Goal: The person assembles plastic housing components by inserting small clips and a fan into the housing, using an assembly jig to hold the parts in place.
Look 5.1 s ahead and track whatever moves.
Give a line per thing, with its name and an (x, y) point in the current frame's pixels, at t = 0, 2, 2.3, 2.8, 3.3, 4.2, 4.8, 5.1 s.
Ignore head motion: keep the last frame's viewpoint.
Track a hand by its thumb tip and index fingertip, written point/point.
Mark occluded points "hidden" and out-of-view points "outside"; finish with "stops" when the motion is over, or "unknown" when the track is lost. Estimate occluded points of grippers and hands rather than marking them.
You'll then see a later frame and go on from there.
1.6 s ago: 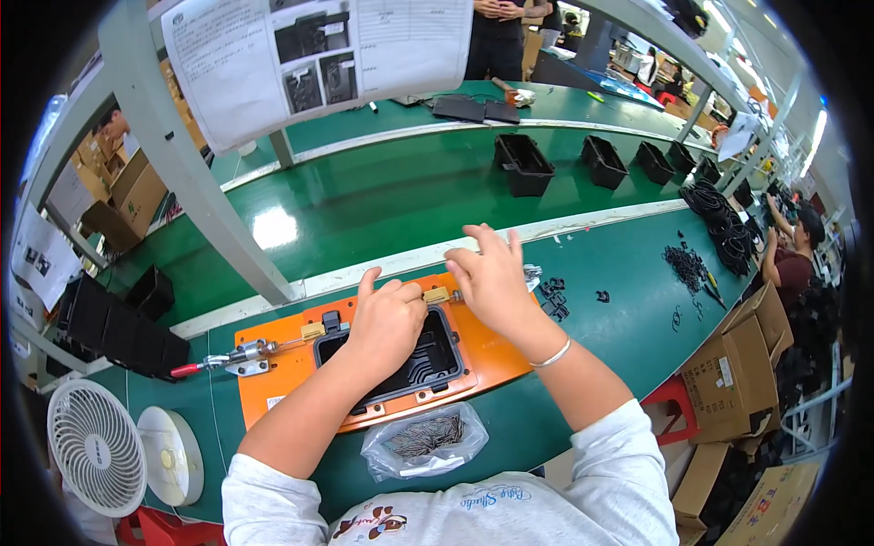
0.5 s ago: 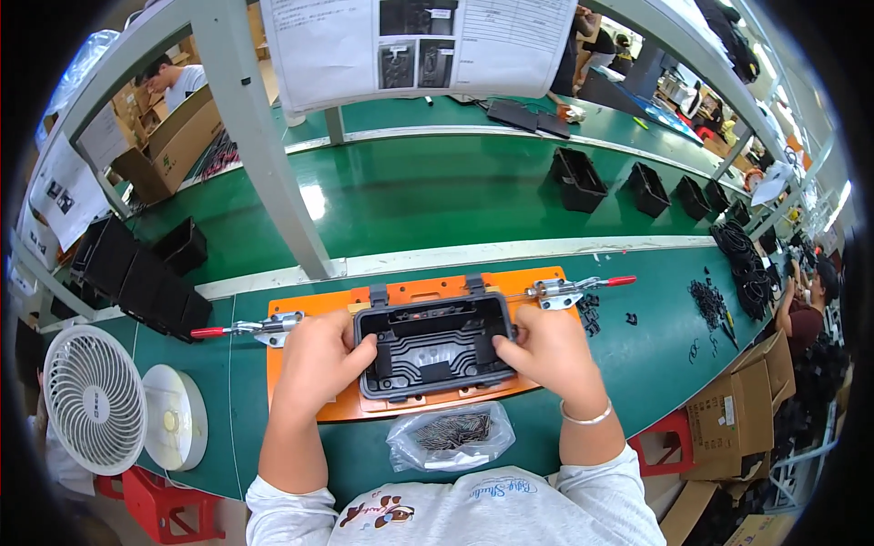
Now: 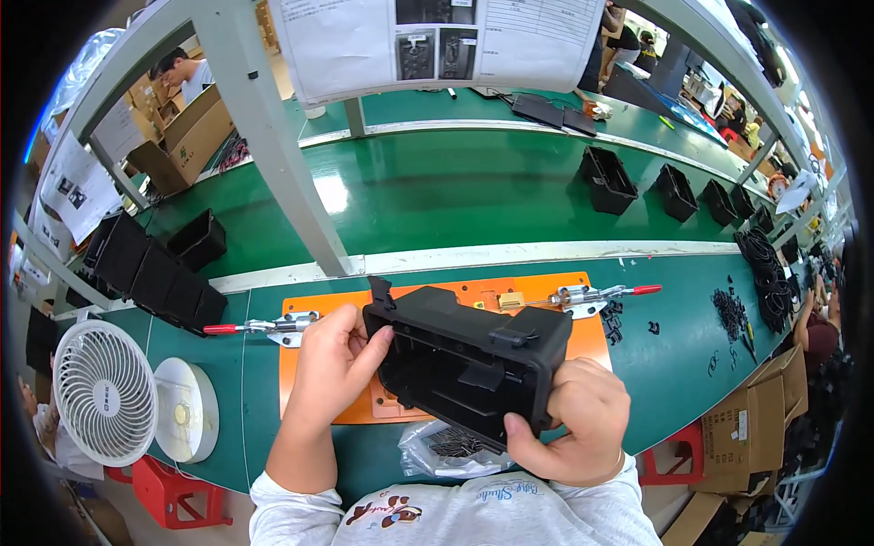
black plastic housing: (464, 362) (444, 171) stops
black plastic housing: (198, 240) (198, 240) (198, 240) (195, 252) (252, 217) (434, 360) (455, 348) (450, 344)
left hand: (388, 331)/(359, 343) (433, 211)/(429, 217) (252, 218)/(249, 220) (270, 237)/(229, 215) (234, 214)/(228, 227) (445, 447)/(426, 439) (390, 379)/(375, 326) (420, 390)/(415, 376)
right hand: (514, 415)/(558, 421) (558, 336)/(563, 332) (491, 391)/(493, 367) (493, 406)/(494, 370) (487, 427)/(489, 385) (445, 453)/(498, 310) (490, 400)/(476, 285) (584, 320)/(591, 300)

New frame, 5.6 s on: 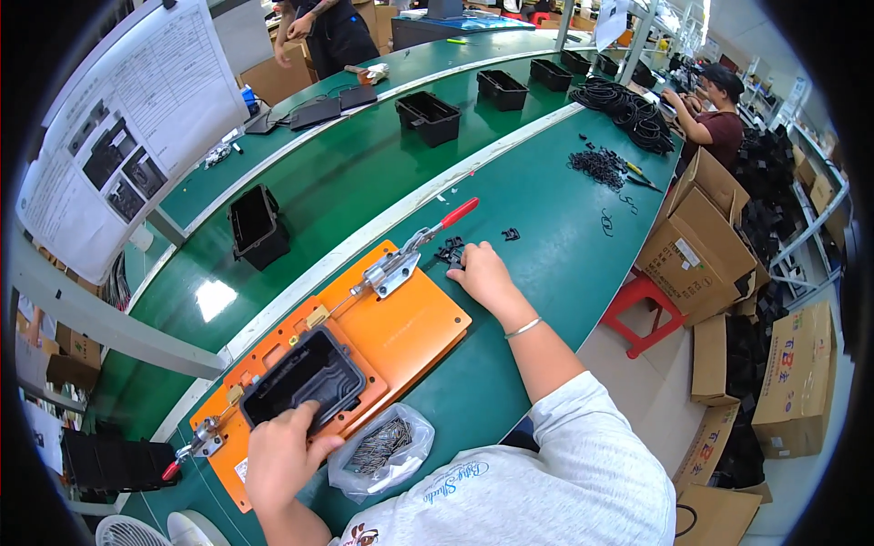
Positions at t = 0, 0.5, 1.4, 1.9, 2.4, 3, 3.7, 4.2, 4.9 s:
small black latch clip: hidden (465, 281) (412, 354) (399, 362) (399, 364) (357, 340) (308, 322) (305, 312) hidden
small black latch clip: hidden hidden hidden hidden (338, 473) (296, 466) (243, 464) (220, 384) hidden
left hand: (335, 437)/(311, 411) (332, 435)/(317, 419) (371, 469)/(369, 451) (369, 472)/(363, 464) (339, 471)/(329, 463) (317, 465)/(308, 444) (251, 466)/(250, 438) (233, 385)/(232, 375) (279, 328)/(273, 328)
right hand: (451, 274)/(469, 258) (466, 283)/(472, 274) (413, 355)/(405, 332) (405, 367)/(392, 338) (408, 361)/(390, 343) (358, 343)/(358, 329) (312, 326)/(311, 314) (306, 319)/(307, 305) (327, 280)/(326, 271)

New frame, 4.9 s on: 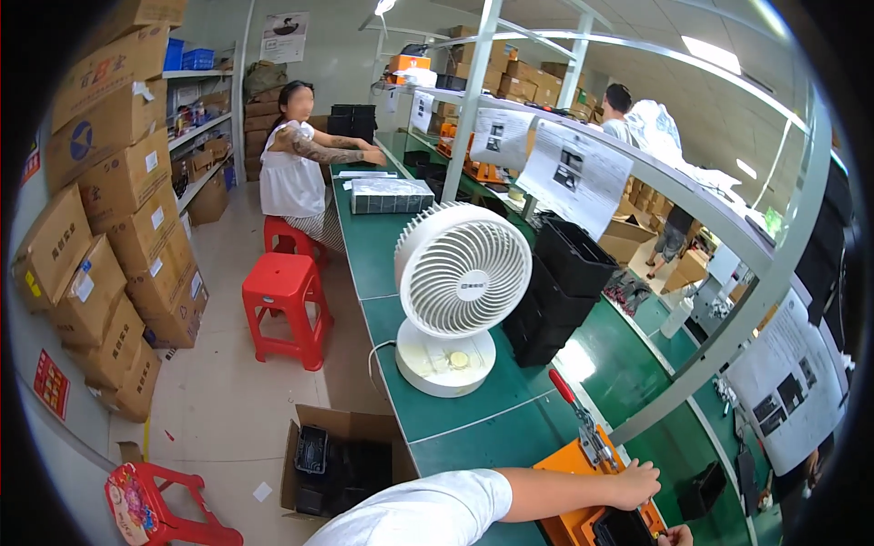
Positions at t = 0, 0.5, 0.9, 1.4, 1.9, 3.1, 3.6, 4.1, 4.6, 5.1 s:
left hand: (639, 503)/(640, 498) (644, 502)/(648, 493) (637, 501)/(658, 484) (630, 501)/(657, 482) (626, 503)/(653, 484) outside outside outside (587, 531)/(600, 532) (618, 481)/(624, 480)
right hand: (660, 536)/(665, 533) (665, 534)/(671, 533) (669, 536)/(675, 534) outside unknown

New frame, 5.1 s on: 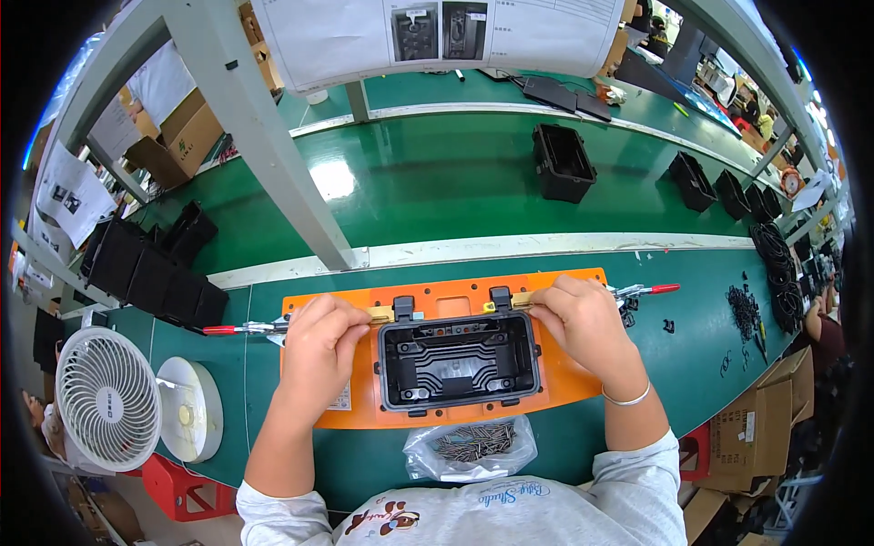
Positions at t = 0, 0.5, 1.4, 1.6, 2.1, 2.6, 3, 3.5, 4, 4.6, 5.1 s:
black plastic housing: (457, 360) (457, 360) (457, 360) (457, 360) (457, 360) (457, 360) (457, 360) (457, 358) (462, 368) (500, 222) (481, 166)
red-handled toggle clamp: (259, 328) (259, 328) (272, 327) (272, 333) stops
red-handled toggle clamp: (632, 292) (632, 292) (632, 292) (632, 292) (617, 296) (615, 291) stops
small black latch clip: (500, 296) (500, 296) (500, 296) (500, 296) (500, 296) (500, 296) (500, 296) (500, 296) (515, 307) (540, 148) hidden
small black latch clip: (404, 307) (404, 307) (404, 307) (404, 307) (404, 307) (404, 307) (404, 307) (404, 307) (372, 288) (440, 175) hidden
left hand: (362, 327)/(363, 323) (379, 324)/(382, 310) (193, 283)/(207, 282) (346, 305)/(340, 308) (287, 309)/(285, 298) (499, 318)/(501, 312) (487, 316)/(492, 310) (399, 370)/(360, 372) (372, 345)/(361, 343) (424, 221)/(430, 235) (387, 255)/(383, 257)
right hand: (536, 312)/(544, 305) (512, 336)/(516, 319) (409, 339)/(414, 334) (407, 337)/(411, 332) (683, 283)/(692, 278) (710, 242)/(687, 236) (542, 277)/(540, 268) (525, 360)/(560, 349) (517, 428)/(561, 431) (621, 339)/(637, 309) (617, 324)/(628, 294)

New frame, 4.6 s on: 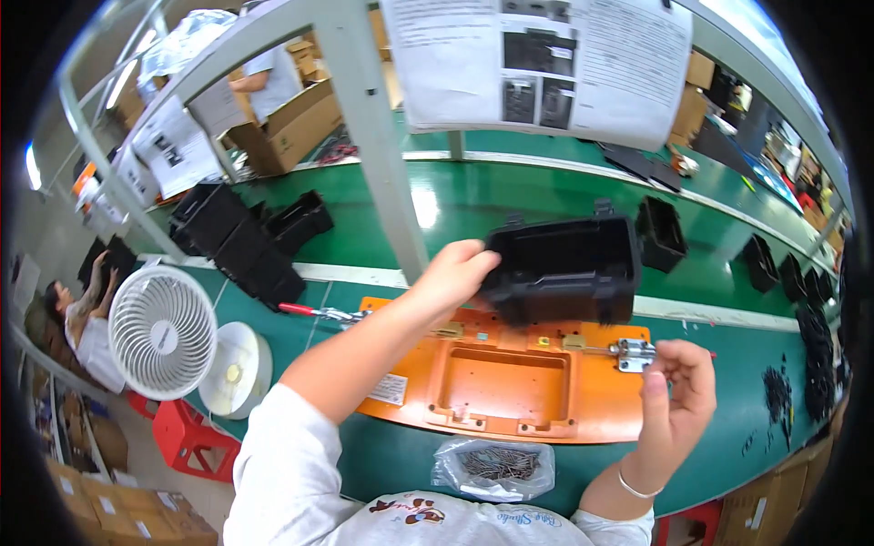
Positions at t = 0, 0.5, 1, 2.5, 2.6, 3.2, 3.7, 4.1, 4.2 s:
black plastic housing: (560, 270) (550, 218) stops
black plastic housing: (300, 221) (300, 221) (293, 224) (520, 369) (521, 369) (510, 377) (503, 378) stops
small black latch clip: hidden hidden hidden hidden hidden hidden (658, 414) (560, 421) (561, 417)
left hand: (495, 256)/(498, 269) (458, 280)/(453, 282) (325, 234)/(290, 203) (430, 395)/(437, 357) (437, 396)/(442, 358) (474, 381)/(470, 377) (499, 410)/(501, 394) (518, 402)/(512, 393) (509, 402)/(503, 391)
right hand: (642, 374)/(659, 351) (641, 364)/(655, 340) (607, 364)/(619, 341) (499, 415)/(498, 402) (499, 416)/(498, 403) (637, 368)/(652, 361) (654, 412)/(649, 401) (571, 405)/(549, 397) (573, 402)/(551, 393)

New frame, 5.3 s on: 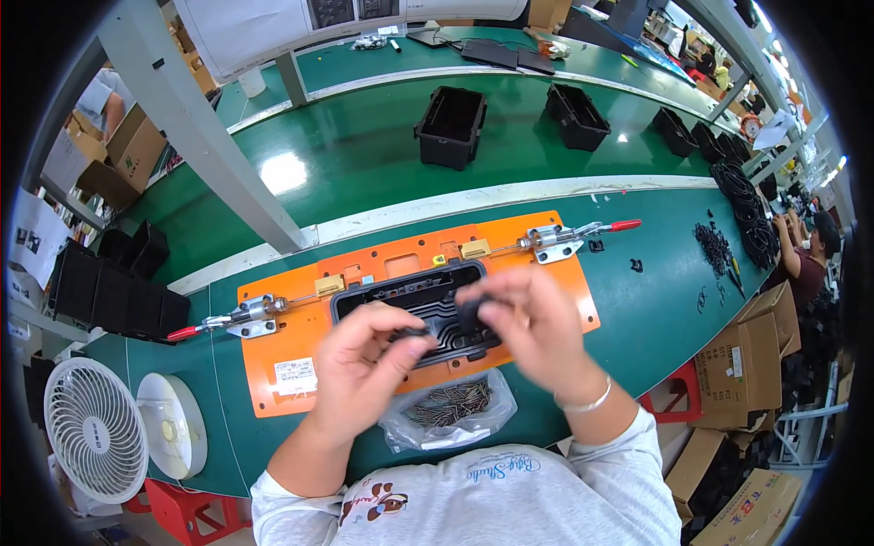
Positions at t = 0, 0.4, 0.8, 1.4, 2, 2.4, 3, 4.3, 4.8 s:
small black latch clip: (474, 314) (461, 245) (452, 247) (456, 246) (452, 249) stops
small black latch clip: (408, 334) (314, 290) (311, 284) (350, 270) stops
left hand: (415, 342)/(415, 322) (325, 294)/(324, 267) (324, 291)/(318, 269) (358, 274)/(350, 268) (363, 274)/(362, 250) (407, 400)/(411, 391) (433, 424)/(436, 415) (337, 323)/(336, 323) (320, 294)/(315, 282)
right hand: (474, 306)/(475, 289) (458, 245)/(452, 236) (452, 248)/(449, 239) (455, 250)/(458, 239) (450, 255)/(453, 230) (480, 362)/(482, 355) (479, 412)/(474, 407) (485, 267)/(479, 245) (458, 274)/(452, 246)

